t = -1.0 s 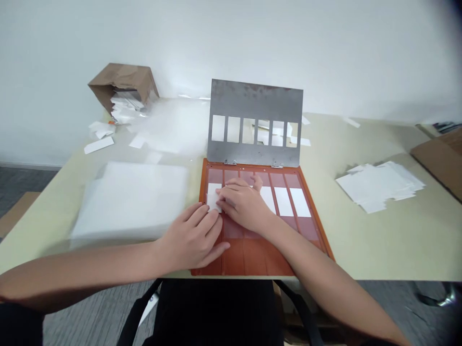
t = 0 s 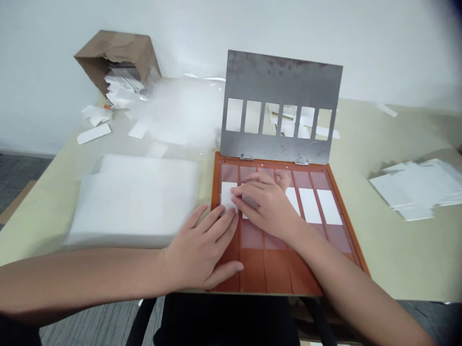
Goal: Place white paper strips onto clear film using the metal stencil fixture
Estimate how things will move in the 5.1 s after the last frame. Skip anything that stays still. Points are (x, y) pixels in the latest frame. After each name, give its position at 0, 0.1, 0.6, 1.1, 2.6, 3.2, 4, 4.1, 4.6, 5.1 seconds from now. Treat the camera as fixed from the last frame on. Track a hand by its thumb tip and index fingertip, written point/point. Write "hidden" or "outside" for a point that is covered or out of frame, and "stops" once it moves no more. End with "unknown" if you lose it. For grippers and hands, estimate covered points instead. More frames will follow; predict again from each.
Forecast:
right hand: (236, 196)/(234, 199) (236, 195)/(234, 199) (238, 193)/(237, 198) (238, 194)/(236, 200) (240, 189)/(230, 184) (237, 191)/(230, 184) (237, 198)/(230, 202) stops

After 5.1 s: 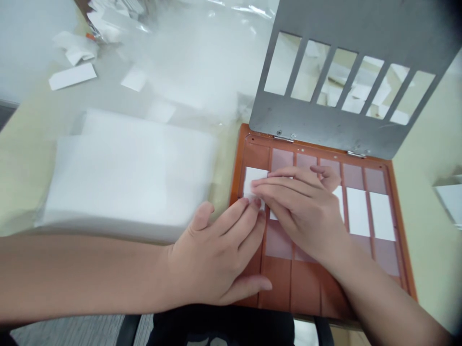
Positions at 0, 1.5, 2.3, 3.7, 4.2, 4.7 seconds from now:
white paper strip with clear film: (254, 187) (254, 187) (254, 187) (271, 196) outside outside
left hand: (273, 284)/(262, 216) (275, 281)/(260, 218) (273, 286)/(262, 215) (267, 290)/(265, 226) (265, 279)/(289, 234) (267, 278)/(282, 229)
right hand: (267, 189)/(254, 196) (270, 194)/(254, 199) (291, 204)/(275, 195) (266, 200)/(270, 179) outside outside

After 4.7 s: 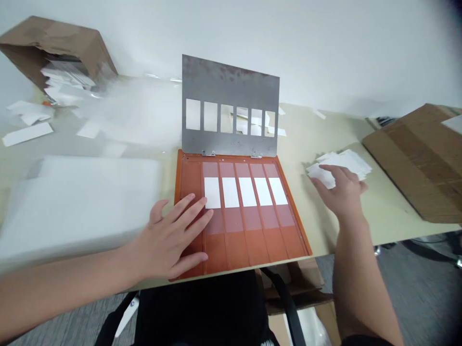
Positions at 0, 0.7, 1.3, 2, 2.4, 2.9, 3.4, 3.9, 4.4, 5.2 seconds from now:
left hand: (205, 251)/(213, 215) (208, 207)/(210, 182) (206, 215)/(210, 179) (206, 214)/(210, 180) (207, 214)/(211, 180) (207, 213)/(206, 206) (210, 215)/(206, 211) (216, 236)/(205, 212) (206, 202)/(210, 194) (204, 200)/(214, 177)
right hand: (314, 177)/(319, 168) (219, 204)/(223, 181) (216, 206)/(219, 190) (217, 204)/(220, 195) (218, 204)/(220, 194) (218, 204)/(220, 196) (216, 217)/(223, 194) (217, 209)/(223, 202) (220, 198)/(221, 199) (219, 190)/(219, 197)

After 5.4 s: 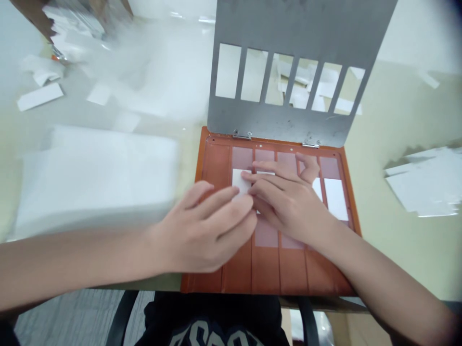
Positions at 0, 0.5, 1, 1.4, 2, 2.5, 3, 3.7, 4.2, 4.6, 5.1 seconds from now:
left hand: (240, 229)/(249, 216) (251, 259)/(249, 212) (249, 256)/(250, 212) stops
right hand: (253, 188)/(244, 186) (253, 188)/(246, 186) (253, 185)/(248, 179) (253, 184)/(247, 180) (252, 185)/(245, 181) (252, 185)/(244, 178) (254, 186)/(244, 172) (254, 183)/(250, 187) (255, 188)/(247, 194) stops

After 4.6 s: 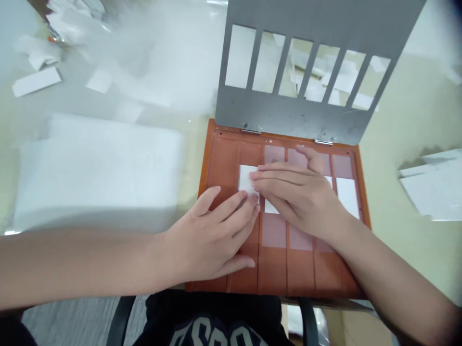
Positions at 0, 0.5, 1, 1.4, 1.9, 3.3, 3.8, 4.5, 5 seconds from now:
white paper strip with clear film: (249, 187) (249, 187) (249, 187) (249, 187) (249, 187) (252, 186) (278, 202) (333, 211) outside
left hand: (258, 255)/(256, 210) (254, 256)/(253, 210) (256, 257)/(254, 212) (256, 257)/(254, 211) (256, 254)/(249, 211) (255, 201)/(251, 163) (280, 194)/(272, 183) (324, 205)/(323, 178) (311, 203)/(320, 181)
right hand: (266, 184)/(255, 193) (266, 185)/(254, 193) (269, 185)/(255, 196) (267, 184)/(258, 196) (277, 196)/(250, 190) (296, 179)/(280, 176) (301, 194)/(297, 175) (425, 200)/(410, 199) outside/(461, 187)

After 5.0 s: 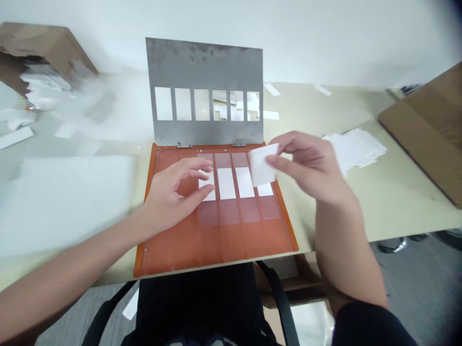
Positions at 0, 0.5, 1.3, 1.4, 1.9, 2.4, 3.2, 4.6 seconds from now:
white paper strip with clear film: (263, 164) (314, 161) hidden hidden hidden hidden hidden hidden
left hand: (210, 185)/(210, 170) (186, 175)/(190, 175) (182, 185)/(199, 177) (181, 186)/(198, 176) (184, 189)/(199, 184) (183, 189)/(197, 186) (188, 191)/(205, 191) (188, 192)/(206, 193)
right hand: (269, 158)/(269, 157) (310, 134)/(308, 148) (211, 204)/(211, 171) (212, 204)/(211, 173) (212, 200)/(209, 170) (214, 198)/(210, 174) (214, 198)/(217, 182) (215, 198)/(217, 182)

